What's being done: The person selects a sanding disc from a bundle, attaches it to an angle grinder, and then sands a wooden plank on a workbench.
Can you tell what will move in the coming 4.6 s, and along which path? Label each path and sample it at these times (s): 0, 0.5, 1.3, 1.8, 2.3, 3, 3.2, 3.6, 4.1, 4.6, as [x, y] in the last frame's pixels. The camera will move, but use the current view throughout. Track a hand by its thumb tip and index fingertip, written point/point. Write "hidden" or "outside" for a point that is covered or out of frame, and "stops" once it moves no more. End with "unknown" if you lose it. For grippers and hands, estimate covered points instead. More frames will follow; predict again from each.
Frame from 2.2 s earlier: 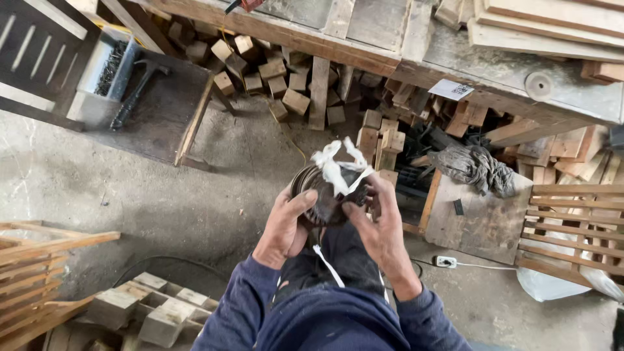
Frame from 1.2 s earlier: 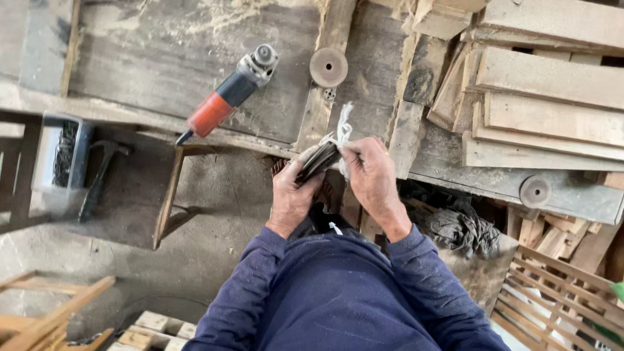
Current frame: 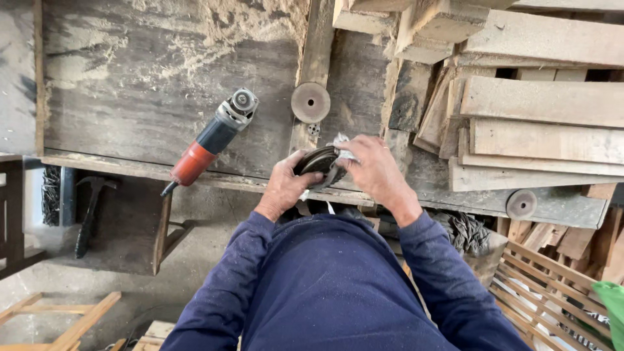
bundle of discs tied with white string: [323, 167] [340, 165] [341, 177] [333, 178] [340, 168] [338, 180] [331, 179] [322, 174] [303, 168] [280, 154]
left hand: [318, 176]/[317, 155] [329, 168]/[330, 144] [326, 178]/[323, 153] [314, 176]/[312, 153] [331, 178]/[325, 154] [332, 188]/[328, 167] [323, 183]/[320, 163] [316, 180]/[314, 161] [298, 171]/[297, 153] [275, 157]/[270, 143]
right hand: [340, 160]/[338, 147] [434, 112]/[420, 122] [389, 147]/[384, 152] [491, 116]/[490, 120] [361, 153]/[362, 148] [365, 170]/[357, 170] [357, 159]/[355, 155] [347, 166]/[348, 162] [355, 135]/[351, 141] [548, 114]/[547, 107]

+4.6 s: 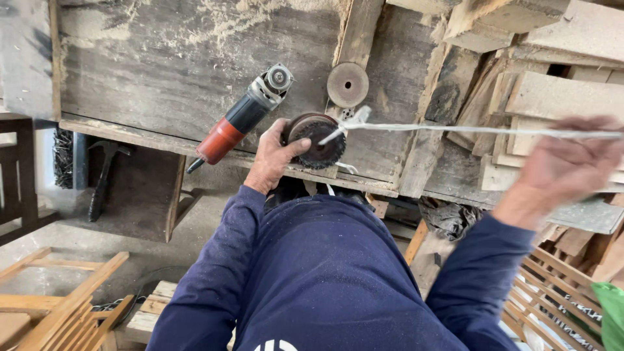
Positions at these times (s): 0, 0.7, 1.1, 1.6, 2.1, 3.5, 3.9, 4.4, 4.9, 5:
bundle of discs tied with white string: [316, 141] [330, 151] [334, 157] [334, 163] [350, 135] [380, 135] [381, 133] stops
left hand: [310, 144]/[304, 127] [325, 155]/[322, 137] [326, 158]/[322, 141] [325, 161]/[320, 147] [353, 148]/[338, 127] [328, 139]/[327, 130] [344, 141]/[333, 124] [350, 140]/[330, 124] [360, 133]/[355, 128] [353, 132]/[349, 122]
right hand: [616, 128]/[617, 120] [378, 136]/[376, 136] [380, 146]/[388, 128] [494, 97]/[489, 100] [418, 149]/[414, 140] [386, 141]/[385, 133] [377, 140]/[382, 132] [375, 137]/[382, 128] [368, 143]/[380, 124] [370, 140]/[380, 124]

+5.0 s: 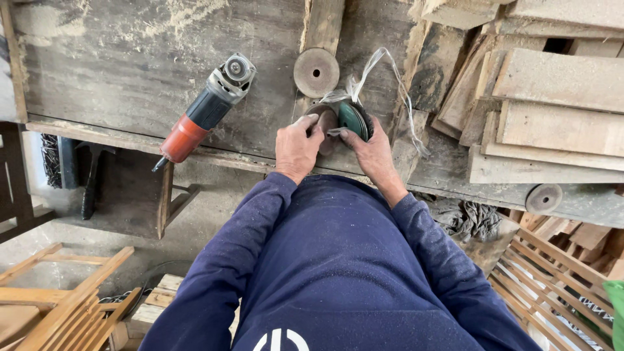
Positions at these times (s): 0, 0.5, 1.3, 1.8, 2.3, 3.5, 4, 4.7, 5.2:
reddish sanding disc with green back: [322, 122] [324, 126] [316, 126] [322, 121] [316, 117] hidden [308, 107] [310, 112] [304, 125]
left hand: [321, 126]/[317, 115] [315, 118]/[308, 126] [299, 126]/[296, 116] [336, 125]/[335, 120] [296, 122]/[296, 115] [346, 141]/[341, 117] [341, 163]/[355, 132] [300, 116]/[292, 110] [295, 131]/[300, 125]
right hand: [342, 133]/[354, 116] [345, 130]/[355, 116] [353, 124]/[357, 114] [345, 135]/[358, 118] [350, 130]/[359, 116] [370, 128]/[369, 118] [373, 125]/[373, 116] [376, 124]/[383, 118] [373, 126]/[378, 117]

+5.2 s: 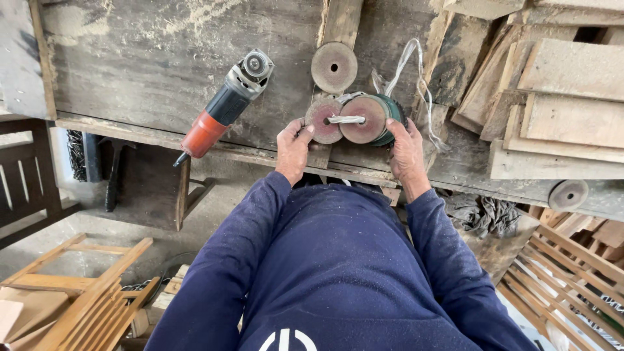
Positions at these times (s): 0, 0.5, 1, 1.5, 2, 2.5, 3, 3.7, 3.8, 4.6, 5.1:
bundle of discs tied with white string: [375, 120] [375, 124] [374, 122] [381, 122] [401, 114] [394, 119] [393, 114] [433, 123] [427, 125] [376, 136] [378, 132]
reddish sanding disc with green back: [326, 121] [326, 112] [342, 96] [338, 108] [270, 131] [284, 119] [284, 119] [284, 119] [284, 119] [284, 131] [268, 100]
reddish-brown sanding disc: [363, 119] [363, 123] [363, 121] [370, 121] [391, 112] [381, 117] [359, 129] [334, 53] [336, 61] stops
left hand: [312, 126]/[317, 119] [317, 130]/[315, 116] [339, 131]/[331, 99] [321, 129]/[319, 102] [271, 135]/[255, 108] [370, 142]/[376, 87] [358, 127]/[352, 114] [321, 47]/[312, 45] [330, 54]/[319, 48] [281, 130]/[272, 132] [283, 117]/[282, 106]
right hand: [390, 120]/[395, 110] [391, 123]/[402, 116] [391, 124]/[402, 118] [397, 123]/[405, 112] [420, 119]/[427, 108] [396, 124]/[404, 112] [410, 119]/[419, 107] [449, 129]/[456, 122] [442, 130]/[448, 123] [391, 142]/[406, 123] [321, 104]/[320, 94]

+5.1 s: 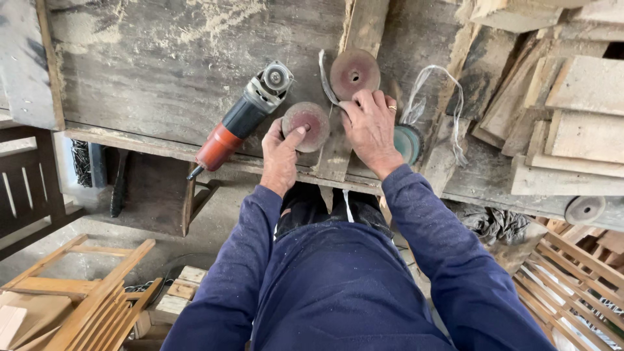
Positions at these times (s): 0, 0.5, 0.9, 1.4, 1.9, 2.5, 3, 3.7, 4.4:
reddish sanding disc with green back: [305, 127] [306, 122] [337, 150] [366, 164] [365, 164] [422, 163] [406, 166] [468, 164] [447, 159]
left hand: [302, 128]/[300, 116] [313, 129]/[314, 116] [330, 144]/[333, 133] [345, 149]/[348, 143] [342, 145]/[342, 144] [362, 152]/[358, 146] [314, 138]/[316, 138] [378, 176]/[374, 173] [378, 144]/[385, 122]
right hand: [342, 115]/[341, 105] [333, 131]/[336, 126] [343, 150]/[339, 142] [353, 150]/[357, 144] [354, 152]/[355, 147] [424, 111]/[412, 105] [443, 134]/[444, 135] [381, 163]/[385, 142] [436, 141]/[436, 133]

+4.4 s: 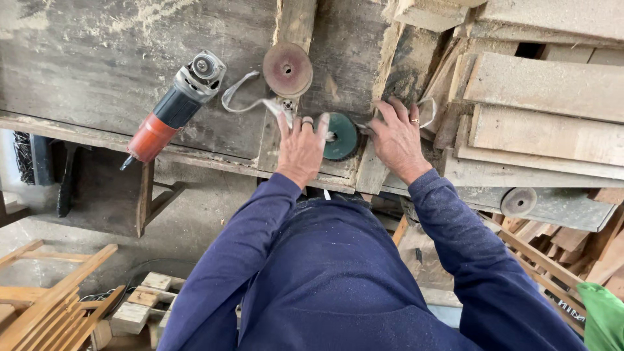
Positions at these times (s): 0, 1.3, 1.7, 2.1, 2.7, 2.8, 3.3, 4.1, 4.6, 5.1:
bundle of discs tied with white string: [338, 137] [332, 148] [319, 143] [324, 142] [328, 147] [325, 153] [316, 150] [314, 154] [319, 145] [320, 151]
left hand: [318, 138]/[324, 115] [330, 112]/[316, 123] [323, 151]/[322, 153] [304, 142]/[302, 135] [324, 159]/[321, 159] [329, 170]/[326, 163] [346, 122]/[359, 121] [323, 151]/[331, 143] [309, 151]/[309, 147] [320, 161]/[326, 154]
right hand: [375, 135]/[374, 128] [339, 164]/[328, 167] [325, 165]/[314, 170] [332, 174]/[332, 175] [350, 178]/[348, 172] [341, 169]/[341, 159] [332, 166]/[321, 165] [320, 160]/[324, 158] [326, 171]/[325, 165] [305, 164]/[334, 144]

